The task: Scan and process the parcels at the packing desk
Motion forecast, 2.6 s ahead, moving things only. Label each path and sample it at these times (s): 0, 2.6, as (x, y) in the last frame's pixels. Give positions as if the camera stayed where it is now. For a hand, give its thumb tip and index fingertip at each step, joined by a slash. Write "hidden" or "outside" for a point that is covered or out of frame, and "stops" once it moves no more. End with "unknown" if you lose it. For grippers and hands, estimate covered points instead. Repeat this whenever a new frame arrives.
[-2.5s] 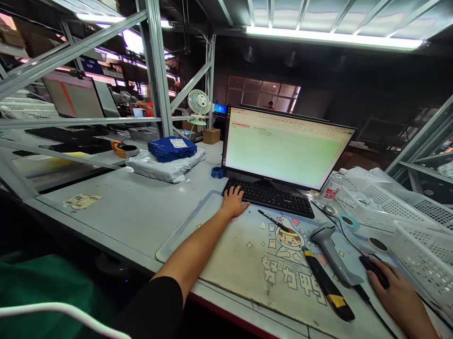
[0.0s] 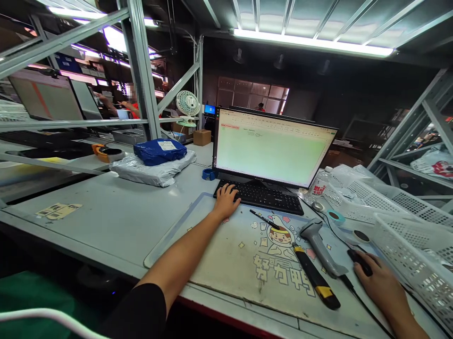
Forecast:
left hand: (239, 199)/(238, 193) outside

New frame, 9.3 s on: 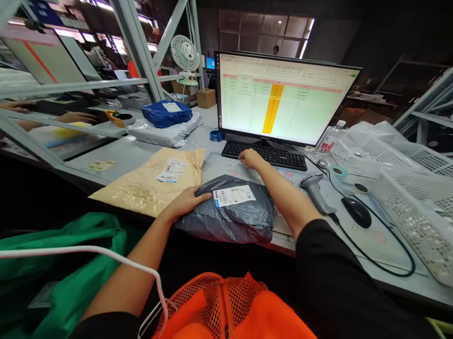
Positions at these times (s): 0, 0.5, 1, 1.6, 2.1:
dark grey plastic mailer: (228, 209) (224, 212) (226, 196) (229, 190) (230, 194)
grey barcode scanner: (316, 192) (316, 192) (316, 192) (316, 192) (305, 185)
left hand: (214, 195)/(213, 190) (212, 194)/(210, 191) (209, 176)/(204, 182) (212, 175)/(208, 165) (237, 199)/(228, 175)
right hand: (243, 162)/(240, 161) (245, 169)/(245, 167) outside (233, 217)/(235, 191) (287, 187)/(290, 178)

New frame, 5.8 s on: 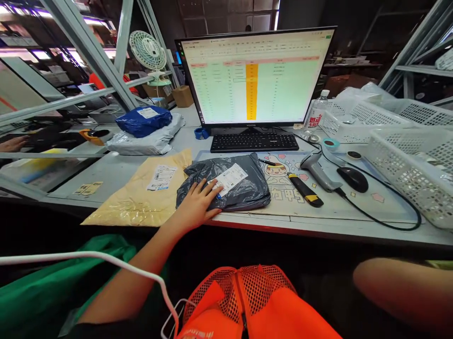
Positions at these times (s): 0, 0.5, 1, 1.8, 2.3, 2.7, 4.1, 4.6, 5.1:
dark grey plastic mailer: (225, 185) (227, 154) (234, 191) (224, 190) (225, 188) (223, 187) (289, 215) hidden hidden
bagged pale yellow garment: hidden hidden hidden hidden hidden hidden (200, 191) (213, 178) (245, 200)
black and yellow utility knife: (305, 190) (305, 190) (305, 190) (224, 190) (289, 184) (287, 191) stops
left hand: (218, 208)/(222, 190) (213, 155)/(208, 165) (220, 180)/(214, 174) (208, 178)/(212, 178) (217, 178)/(215, 182) (231, 166)/(232, 168) (182, 179)/(189, 172) (199, 172)/(203, 164) (214, 198)/(230, 188)

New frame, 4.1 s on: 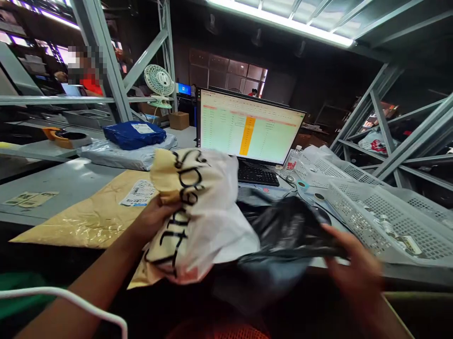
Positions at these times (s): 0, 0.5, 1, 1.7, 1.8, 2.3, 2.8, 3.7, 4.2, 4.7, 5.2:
bagged pale yellow garment: (197, 215) (207, 203) (239, 227) (222, 231) (225, 229) (217, 223) (216, 224) (229, 222) stops
grey barcode scanner: (295, 207) (295, 207) (295, 207) (295, 207) (295, 207) (292, 204) (289, 211) (289, 198) (292, 200) stops
left hand: (184, 201)/(188, 195) (196, 195)/(199, 188) (208, 224)/(226, 214) (220, 227)/(208, 205) (217, 223)/(203, 205) (261, 232)/(252, 214) (268, 242)/(253, 212) (219, 242)/(218, 212) (208, 241)/(207, 218) stops

